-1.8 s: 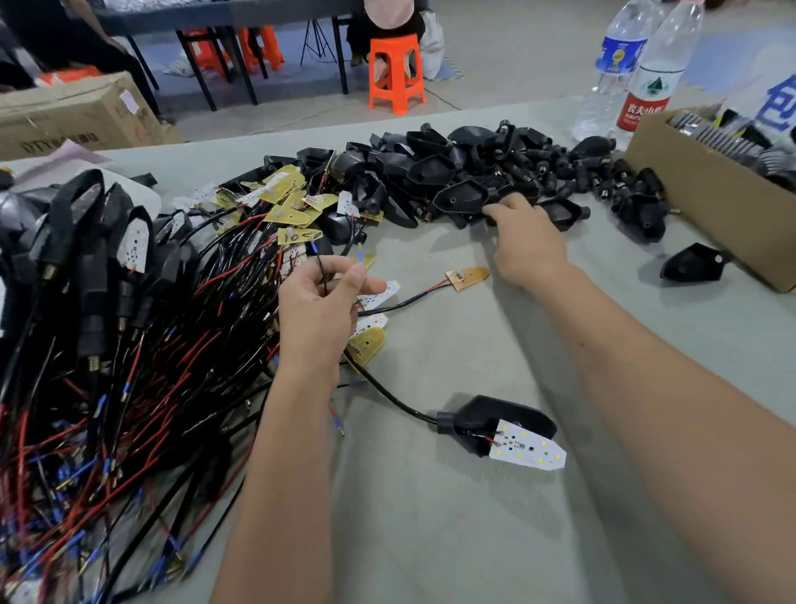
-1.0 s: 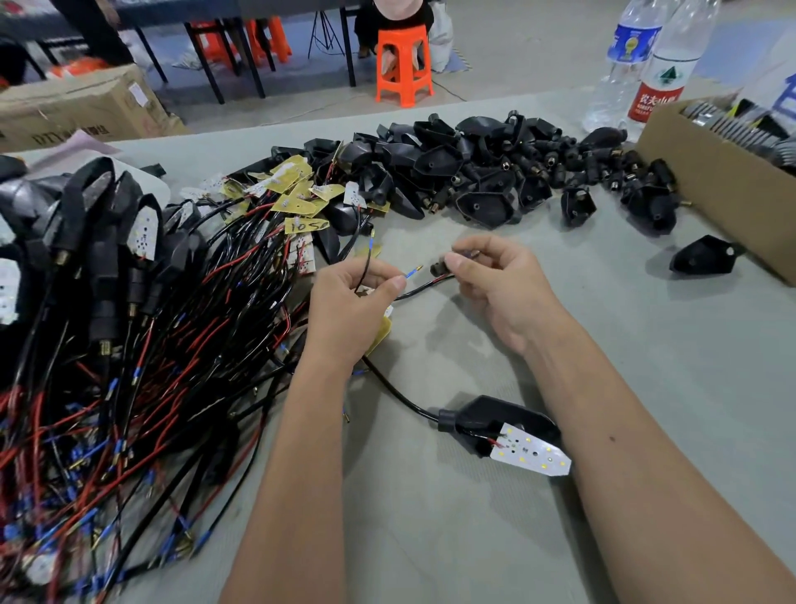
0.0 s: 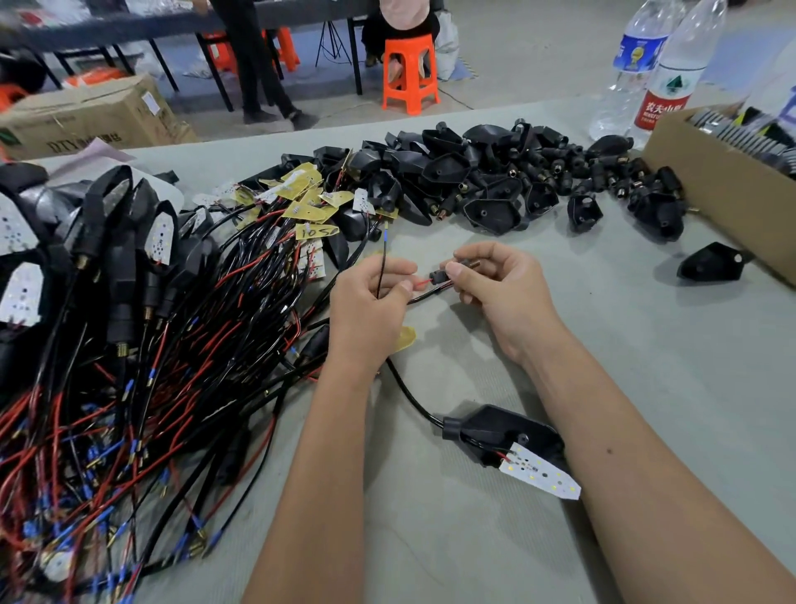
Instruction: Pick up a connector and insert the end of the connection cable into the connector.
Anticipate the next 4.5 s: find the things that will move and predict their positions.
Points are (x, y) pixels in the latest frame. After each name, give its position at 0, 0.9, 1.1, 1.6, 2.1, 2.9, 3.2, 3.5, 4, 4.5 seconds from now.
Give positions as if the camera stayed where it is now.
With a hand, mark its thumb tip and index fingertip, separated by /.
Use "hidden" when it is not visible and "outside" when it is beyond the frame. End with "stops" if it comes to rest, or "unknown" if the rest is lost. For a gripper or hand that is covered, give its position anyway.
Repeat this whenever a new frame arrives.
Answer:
black mirror housing with white LED board and cable: (507, 440) (501, 450) (503, 451) (511, 466) (514, 470) (518, 462) stops
black cylindrical connector: (443, 275) (475, 242) (458, 257) (432, 278) (452, 265) (444, 265) (441, 266) (450, 262) (459, 255) (458, 254)
left hand: (403, 284)/(412, 276) (428, 274)/(420, 266) (435, 275)/(419, 265) (415, 257)/(395, 230) (391, 279)/(403, 254) (415, 287)/(427, 283) (419, 284)/(425, 284) (423, 272)/(410, 270) (417, 277)/(421, 279) (417, 277)/(422, 274)
right hand: (448, 271)/(456, 259) (486, 243)/(489, 229) (471, 250)/(468, 237) (440, 262)/(431, 255) (462, 248)/(455, 245) (458, 248)/(449, 246) (450, 249)/(442, 246) (463, 246)/(454, 242) (473, 241)/(463, 238) (472, 242)/(462, 237)

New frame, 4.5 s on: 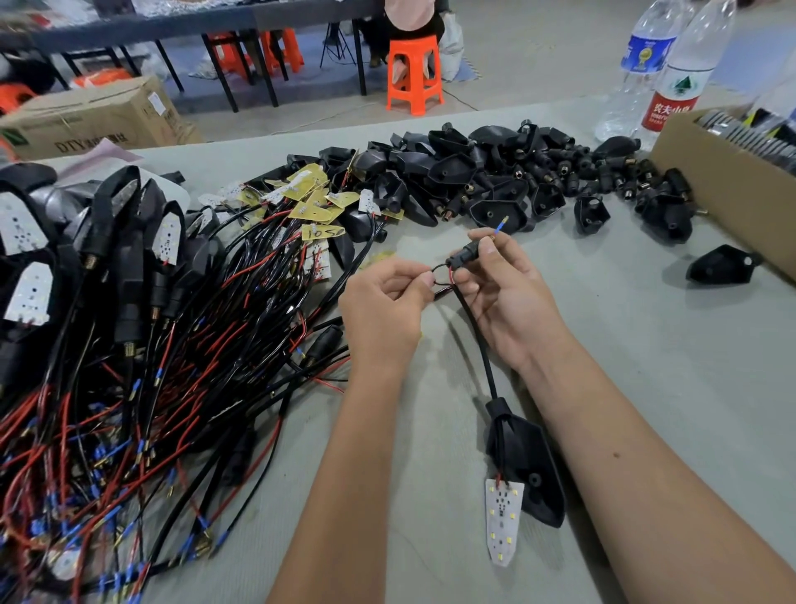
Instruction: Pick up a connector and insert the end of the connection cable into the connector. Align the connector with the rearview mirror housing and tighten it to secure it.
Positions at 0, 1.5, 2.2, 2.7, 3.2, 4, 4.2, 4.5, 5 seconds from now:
black mirror housing with white LED board and cable: (524, 463) (528, 458) (531, 478) (540, 493) (449, 453) (411, 390) (418, 385) (417, 327) (395, 298)
black cylindrical connector: (464, 255) (442, 273) (479, 271) (502, 279) (491, 279) (454, 283) (449, 282) (467, 272) (459, 266)
left hand: (423, 278)/(428, 276) (421, 290)/(418, 287) (467, 285)/(461, 295) (491, 320)/(482, 309) (459, 298)/(456, 290) (440, 293)/(444, 300) (438, 294)/(438, 299) (438, 303)/(432, 298) (430, 305)/(426, 278)
right hand: (478, 243)/(468, 238) (451, 261)/(449, 251) (502, 232)/(481, 249) (531, 226)/(512, 242) (551, 227)/(529, 246) (513, 227)/(491, 245) (473, 249)/(465, 261) (531, 237)/(516, 249) (479, 249)/(500, 241)

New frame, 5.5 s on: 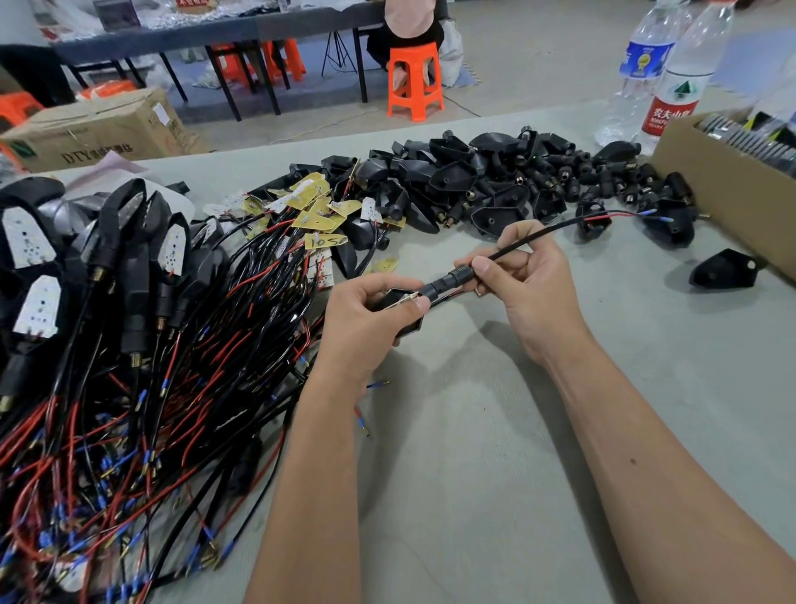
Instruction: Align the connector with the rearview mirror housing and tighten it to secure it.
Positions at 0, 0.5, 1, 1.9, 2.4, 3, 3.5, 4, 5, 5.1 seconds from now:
black mirror housing with white LED board and cable: (396, 308) (378, 289) (384, 290) (403, 289) (409, 289) (408, 287) (414, 286) (407, 290) (383, 268) (393, 223)
black cylindrical connector: (458, 276) (446, 273) (439, 278) (450, 269) (450, 272) (459, 268) (460, 268) (453, 274) (430, 284) (427, 261)
left hand: (425, 303)/(423, 288) (410, 287)/(388, 278) (418, 290)/(390, 280) (404, 267)/(395, 272) (414, 270)/(406, 280) (392, 291)/(394, 279) (401, 288)/(403, 283) (395, 293)/(397, 286) (346, 251)/(374, 267) (353, 248)/(382, 260)
right hand: (476, 261)/(501, 247) (472, 259)/(478, 255) (465, 263)/(471, 259) (490, 247)/(499, 243) (462, 264)/(483, 249) (481, 254)/(482, 252) (492, 249)/(492, 249) (484, 253)/(479, 258) (428, 286)/(428, 279) (426, 268)/(425, 269)

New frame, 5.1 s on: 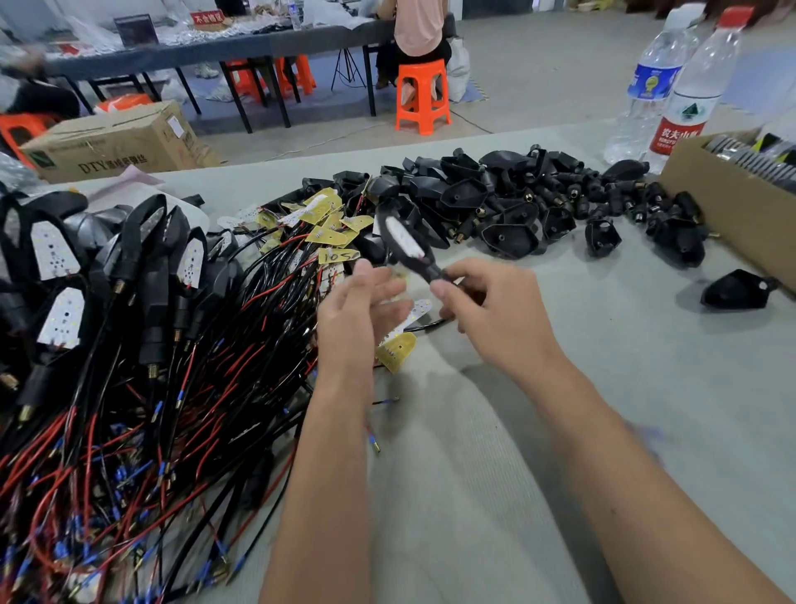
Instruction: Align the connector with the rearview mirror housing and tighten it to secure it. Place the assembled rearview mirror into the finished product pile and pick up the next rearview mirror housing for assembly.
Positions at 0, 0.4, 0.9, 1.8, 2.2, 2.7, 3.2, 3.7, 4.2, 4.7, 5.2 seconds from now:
black mirror housing with white LED board and cable: (404, 240) (381, 208) (92, 211) (64, 235) stops
black cylindrical connector: (438, 278) (384, 252) (276, 264) (50, 289) stops
black cable with white and yellow LED board: hidden hidden hidden (311, 264) (352, 237) (523, 287) (560, 315) (513, 306) (486, 298) (498, 296) (504, 293)
black mirror housing: hidden hidden hidden hidden hidden hidden (499, 244) (357, 317) (397, 309) (431, 301) (456, 293)
left hand: (366, 265)/(393, 277) (361, 318)/(368, 330) (6, 354)/(15, 370) (254, 294)/(263, 271) (338, 243)/(338, 246) (495, 207)/(488, 224) (473, 232)/(473, 239) (336, 313)/(362, 298) (374, 269)/(390, 297) (415, 343)/(423, 289) (435, 326)/(429, 299)
right hand: (437, 285)/(436, 286) (365, 249)/(379, 264) (42, 265)/(67, 243) (335, 282)/(349, 275) (330, 299)/(321, 305) (527, 275)/(511, 296) (528, 272)/(555, 295) (507, 264)/(468, 307) (435, 320)/(435, 323) (458, 298)/(444, 312) (453, 302)/(452, 316)

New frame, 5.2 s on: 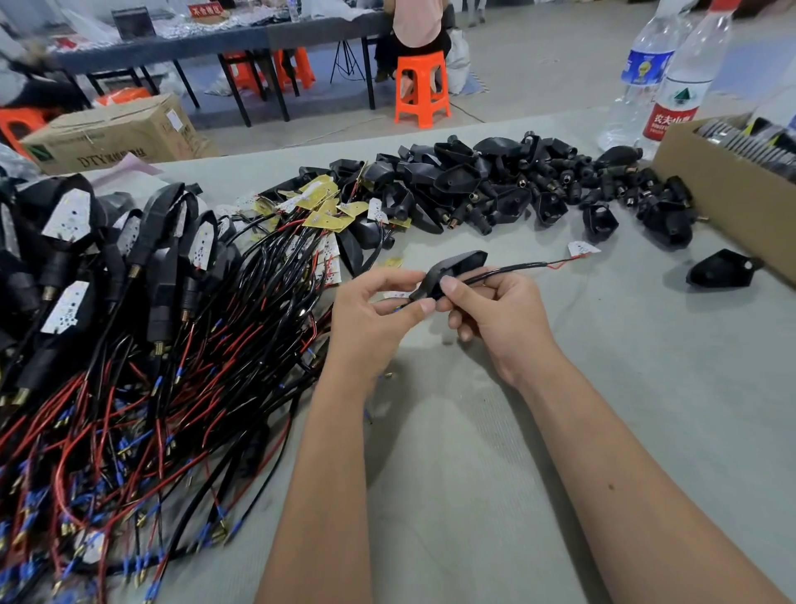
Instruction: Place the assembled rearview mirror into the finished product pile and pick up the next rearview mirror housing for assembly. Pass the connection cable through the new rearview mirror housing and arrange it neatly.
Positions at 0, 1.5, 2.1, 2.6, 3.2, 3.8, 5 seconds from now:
black cable with white and yellow LED board: (495, 271) (483, 262) (475, 298) (465, 284) (433, 314) (411, 299) (387, 318)
black mirror housing: (448, 273) (464, 283) (481, 329) (459, 283) (466, 314) (463, 281) (464, 303)
left hand: (428, 304)/(422, 279) (325, 279)/(326, 280) (461, 328)/(455, 322) (456, 297)/(433, 287) (458, 320)/(441, 318) (449, 293)/(437, 283) (375, 342)/(367, 321)
right hand: (445, 281)/(444, 294) (544, 248)/(518, 253) (506, 253)/(512, 260) (528, 247)/(534, 239) (517, 255)/(508, 264) (470, 259)/(469, 271) (478, 283)/(491, 284)

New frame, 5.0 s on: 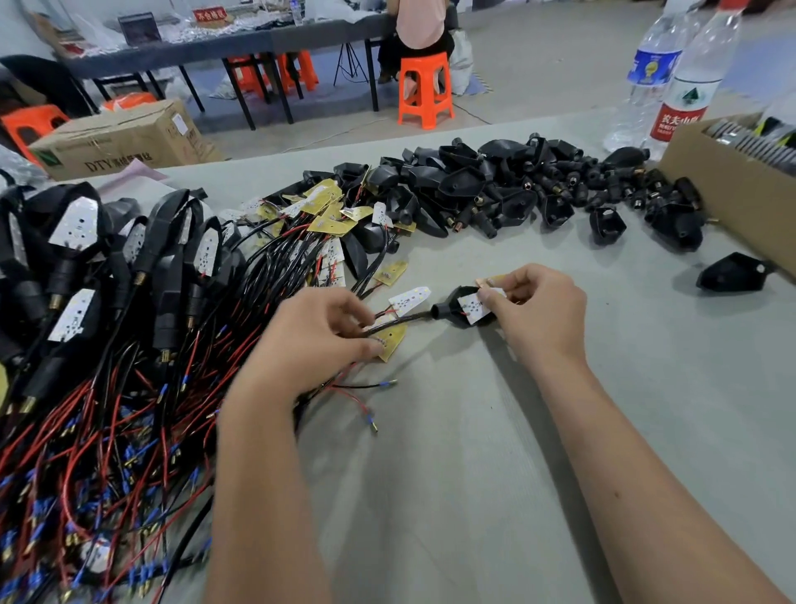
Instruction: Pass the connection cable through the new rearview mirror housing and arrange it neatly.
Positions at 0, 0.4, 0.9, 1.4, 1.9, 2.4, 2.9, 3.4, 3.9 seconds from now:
black cable with white and yellow LED board: (392, 324) (379, 295) (387, 264) (377, 329) (405, 318) (402, 325) (410, 317) (393, 319) (369, 326)
black mirror housing: (470, 308) (469, 307) (481, 292) (478, 313) (475, 306) (459, 312) (463, 316) (461, 317) (472, 317)
left hand: (380, 348)/(372, 327) (306, 288)/(310, 288) (263, 251)/(277, 239) (283, 254)/(315, 256) (426, 319)/(421, 296) (418, 342)/(415, 317) (419, 328)/(424, 298) (399, 327)/(405, 308) (309, 229)/(326, 262)
right hand: (484, 288)/(497, 289) (478, 292)/(491, 297) (490, 280)/(502, 282) (479, 298)/(510, 300) (491, 296)/(497, 292) (481, 307)/(480, 300) (476, 320)/(476, 303) (472, 321)/(477, 308) (482, 318)/(482, 300)

